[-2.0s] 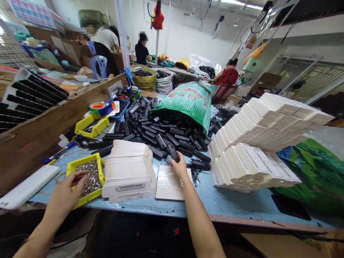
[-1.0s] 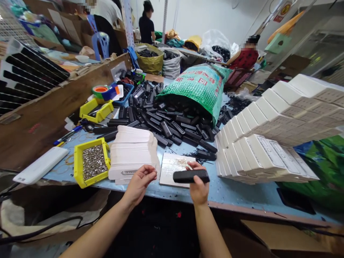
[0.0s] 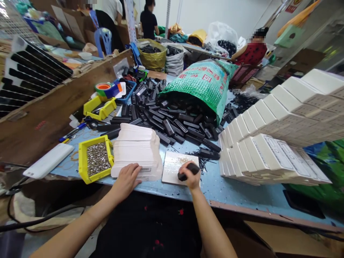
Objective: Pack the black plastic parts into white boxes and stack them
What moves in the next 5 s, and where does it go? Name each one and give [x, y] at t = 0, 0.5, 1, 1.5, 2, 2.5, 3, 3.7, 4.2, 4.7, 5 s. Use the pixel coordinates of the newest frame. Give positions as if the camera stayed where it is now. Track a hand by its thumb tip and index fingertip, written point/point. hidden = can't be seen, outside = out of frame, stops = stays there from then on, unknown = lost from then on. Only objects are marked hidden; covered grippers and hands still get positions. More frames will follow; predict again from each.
black plastic part: [188, 171] [187, 168] [187, 168] [187, 168] [188, 172] [171, 179] hidden hidden hidden hidden hidden
white cardboard box: [137, 170] [141, 195] [148, 197] [149, 195] [147, 173] [145, 177] [153, 173] [155, 176] [159, 179] [302, 158] [311, 164]
left hand: [140, 179]/[143, 169] [150, 187]/[153, 180] [158, 196]/[162, 179] [165, 189]/[160, 158] [139, 166]/[143, 163] [142, 185]/[135, 169] [157, 181]/[154, 164] [161, 177]/[156, 154] [161, 168]/[153, 153] [100, 157]/[97, 160] [101, 154]/[97, 159]
right hand: [182, 166]/[183, 166] [156, 180]/[154, 169] [170, 175]/[163, 167] [165, 180]/[160, 168] [191, 177]/[196, 165] [164, 192]/[170, 169] [173, 148]/[172, 147] [159, 171]/[156, 165] [150, 193]/[166, 161] [307, 153]/[315, 152] [209, 147]/[206, 145]

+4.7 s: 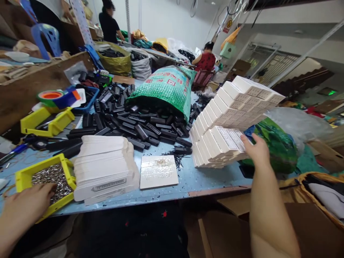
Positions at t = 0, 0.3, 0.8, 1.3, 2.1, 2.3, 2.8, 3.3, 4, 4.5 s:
black plastic part: [183, 150] [182, 146] [155, 171] [159, 170] [165, 169] [162, 173] [162, 170] [162, 170] [166, 174] [141, 183]
white cardboard box: [106, 186] [106, 186] [106, 186] [106, 186] [108, 186] [110, 191] [115, 202] [120, 209] [117, 184] [128, 190]
left hand: [54, 184]/[50, 188] [54, 178]/[48, 187] [136, 177]/[137, 176] [141, 180]/[134, 179] [110, 192]/[114, 183] [109, 196]/[111, 198] [128, 210]/[124, 178] [141, 196]/[128, 166] [103, 177]/[105, 169] [139, 198]/[125, 178]
right hand: [242, 136]/[247, 134] [179, 144]/[177, 143] [161, 164]/[164, 158] [168, 159]/[170, 161] [168, 155]/[172, 154] [164, 163]/[165, 161] [131, 202]/[136, 201] [135, 197]/[130, 185] [165, 176]/[163, 166] [141, 181]/[144, 165]

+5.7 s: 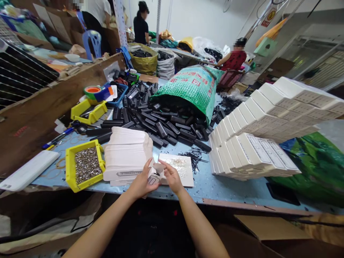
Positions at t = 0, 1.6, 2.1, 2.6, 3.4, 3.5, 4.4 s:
black plastic part: [203, 145] [203, 145] [203, 145] [202, 144] [179, 170] [179, 171] [178, 173]
left hand: [158, 183]/[151, 158] [93, 162]/[91, 165] [88, 161]/[88, 161] unknown

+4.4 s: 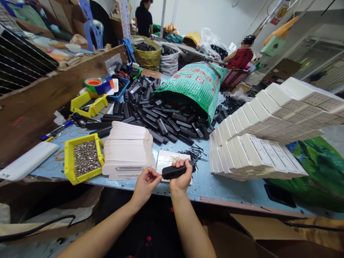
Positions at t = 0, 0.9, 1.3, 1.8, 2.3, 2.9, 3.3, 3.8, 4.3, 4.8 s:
black plastic part: [177, 171] [184, 164] [184, 165] [184, 165] [184, 165] [183, 160] [178, 176] [191, 171] [157, 180] hidden
white cardboard box: [127, 169] [128, 170] [140, 191] [148, 187] [149, 198] [143, 190] [141, 173] [162, 175] [155, 177] [156, 175]
left hand: [162, 177]/[154, 176] [127, 176]/[133, 169] [148, 189]/[153, 175] [148, 197]/[154, 178] [158, 201]/[164, 178] [152, 176]/[150, 161] [139, 164]/[144, 161] [153, 176]/[158, 180] [158, 184]/[155, 169] [159, 181]/[156, 159]
right hand: [187, 160]/[186, 163] [185, 153]/[191, 152] [155, 182]/[157, 168] [151, 188]/[151, 182] [166, 175]/[160, 168] [176, 173]/[168, 166] [188, 184]/[191, 170] [186, 174]/[191, 167] [203, 150]/[199, 149] [191, 152]/[189, 151]

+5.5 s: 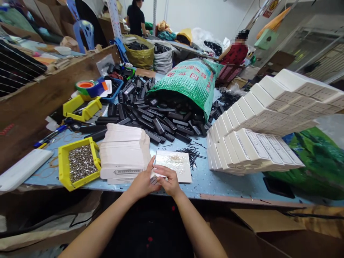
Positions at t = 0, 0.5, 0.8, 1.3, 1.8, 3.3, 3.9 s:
black plastic part: hidden hidden hidden [185, 138] [185, 138] [173, 173] [177, 164]
white cardboard box: [156, 176] [157, 174] [156, 175] [174, 171] [253, 146] stops
white cardboard box: hidden hidden hidden hidden [126, 173] [126, 174] [133, 193]
left hand: [158, 183]/[152, 156] [159, 182]/[156, 165] [159, 181]/[153, 156] [129, 171]/[123, 153] [88, 162]/[86, 168] [132, 180]/[132, 171] [140, 190]/[141, 182]
right hand: [157, 177]/[152, 170] [161, 171]/[157, 164] [160, 173]/[155, 167] [173, 186]/[180, 163] [198, 141]/[198, 136] [168, 172]/[171, 172] [151, 181]/[152, 167]

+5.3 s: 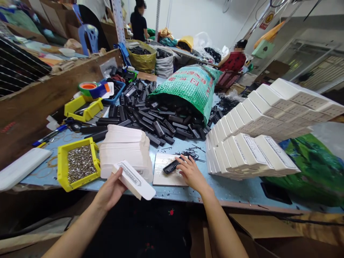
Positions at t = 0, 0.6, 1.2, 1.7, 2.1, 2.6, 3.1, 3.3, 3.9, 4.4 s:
black plastic part: [173, 166] [169, 167] [145, 174] hidden hidden hidden hidden hidden hidden hidden
black plastic part: hidden hidden hidden hidden hidden hidden [185, 133] [184, 133] [175, 170] [174, 172]
white cardboard box: [134, 180] [133, 175] [145, 176] [148, 175] [150, 176] [152, 179] [264, 149] stops
left hand: [125, 168]/[127, 162] [125, 167]/[132, 163] [146, 183]/[141, 164] [150, 182]/[151, 167] [155, 183]/[151, 160] [144, 171]/[139, 155] [89, 161]/[89, 165] [87, 159]/[86, 164] [157, 174]/[156, 173] [161, 179]/[155, 176]
right hand: [184, 170]/[173, 167] [167, 172]/[171, 160] [165, 146]/[164, 148] [157, 169]/[156, 168] [152, 176]/[148, 168] [153, 193]/[166, 163] [217, 137]/[218, 130] [183, 136]/[184, 129] [181, 164]/[181, 161] [184, 161]/[182, 164]

